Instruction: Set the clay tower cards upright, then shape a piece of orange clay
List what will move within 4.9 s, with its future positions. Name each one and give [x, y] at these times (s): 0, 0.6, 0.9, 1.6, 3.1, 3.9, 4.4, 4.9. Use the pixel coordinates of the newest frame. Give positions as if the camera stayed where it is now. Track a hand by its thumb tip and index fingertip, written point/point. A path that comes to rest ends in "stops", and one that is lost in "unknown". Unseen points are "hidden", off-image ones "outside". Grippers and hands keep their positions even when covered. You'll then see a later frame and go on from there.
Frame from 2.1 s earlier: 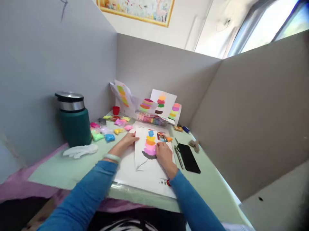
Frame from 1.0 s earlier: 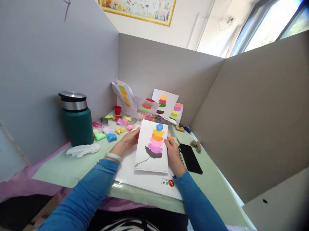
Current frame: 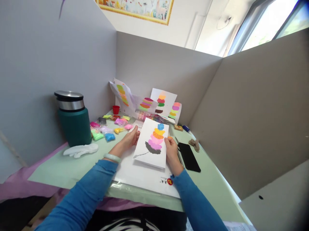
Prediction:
white card with blue-topped clay tower and pastel tower on reverse: [152, 142] [150, 138] [152, 137] [150, 130] [147, 127] [144, 127] [145, 130] [147, 133]
left hand: [143, 130]/[146, 137] [144, 137]/[144, 136] [145, 139]/[145, 139] [144, 136]/[145, 134] [134, 128]/[133, 134] [145, 136]/[148, 131] [143, 133]/[146, 130] [142, 133]/[143, 130]
right hand: [166, 139]/[166, 142] [161, 140]/[162, 144] [163, 139]/[165, 145] [160, 140]/[163, 146] [157, 143]/[156, 148] [144, 152]/[142, 144] [160, 140]/[162, 135] [159, 141]/[159, 142]

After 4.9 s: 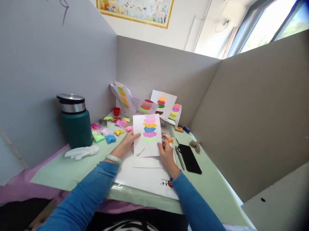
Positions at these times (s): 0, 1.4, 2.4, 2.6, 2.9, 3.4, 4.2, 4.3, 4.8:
white card with blue-topped clay tower and pastel tower on reverse: [147, 135] [149, 140] [148, 146] [146, 138] [148, 134] [148, 134] [143, 130] [143, 132] [149, 133]
left hand: [142, 134]/[143, 131] [146, 139]/[147, 133] [147, 142]/[147, 141] [145, 136]/[146, 132] [145, 134]/[146, 130] [143, 134]/[144, 130] [145, 138]/[147, 133] stops
right hand: [159, 143]/[160, 144] [157, 144]/[158, 141] [156, 144]/[156, 142] [156, 144]/[154, 144] [163, 142]/[161, 138] [158, 144]/[156, 143] [150, 148]/[149, 139] [157, 144]/[157, 136] [162, 141]/[161, 143]

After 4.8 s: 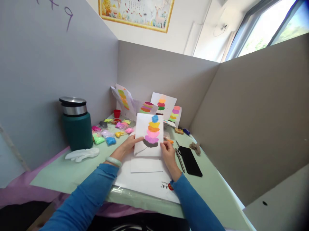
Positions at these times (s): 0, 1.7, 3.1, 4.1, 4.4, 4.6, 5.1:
left hand: [144, 138]/[146, 135] [146, 133]/[146, 135] [147, 135]/[146, 137] [147, 135]/[146, 138] [147, 134]/[146, 136] [146, 132]/[146, 134] [145, 130]/[145, 132]
right hand: [162, 143]/[162, 145] [176, 113]/[175, 116] [187, 115]/[185, 116] [183, 113]/[181, 115] unknown

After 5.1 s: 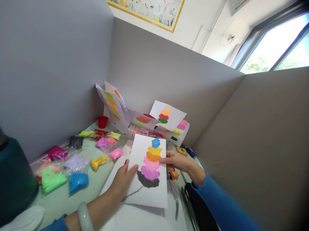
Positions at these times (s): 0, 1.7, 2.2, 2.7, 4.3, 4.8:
white card with blue-topped clay tower and pastel tower on reverse: [147, 169] hidden [163, 125] hidden [146, 113] [143, 115]
left hand: [140, 164]/[140, 161] [142, 168]/[141, 170] [142, 168]/[141, 171] [142, 171]/[142, 171] [141, 173]/[142, 173] [142, 174]/[143, 174]

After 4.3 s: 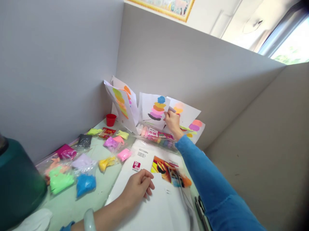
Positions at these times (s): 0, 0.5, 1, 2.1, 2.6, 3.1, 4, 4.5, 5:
white card with blue-topped clay tower and pastel tower on reverse: [155, 111] [153, 113] [150, 118] stops
left hand: [152, 180]/[153, 179] [152, 180]/[153, 180] [153, 180]/[153, 180] [154, 181]/[153, 181] [155, 185]/[153, 183] [139, 192]/[141, 192] [142, 211]/[141, 203] [143, 220]/[144, 211] [145, 225]/[145, 217]
right hand: [166, 112]/[164, 116] [162, 117]/[162, 119] [162, 122]/[162, 116] [204, 116]/[205, 112] [224, 139]/[215, 142] [184, 205]/[186, 202] [194, 202]/[190, 198] unknown

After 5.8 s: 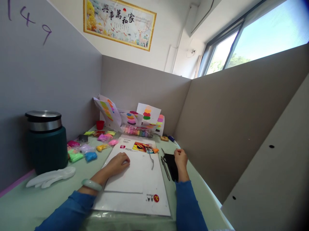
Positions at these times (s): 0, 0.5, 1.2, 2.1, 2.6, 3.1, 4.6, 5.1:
small bag of orange clay: [155, 150] [155, 150] [154, 149] [135, 160] [133, 160] [146, 151] [132, 171] [131, 172]
left hand: [128, 163]/[130, 164] [128, 163]/[130, 164] [128, 164]/[130, 164] [129, 156]/[130, 158] [129, 158]/[130, 158] [129, 155]/[129, 156] [132, 160]/[132, 165] [133, 161]/[131, 166]
right hand: [177, 152]/[176, 151] [171, 152]/[169, 152] [155, 149]/[155, 149] [133, 163]/[132, 153] [132, 162]/[132, 156] [146, 152]/[146, 148] [135, 158]/[137, 164] [135, 160]/[135, 164]

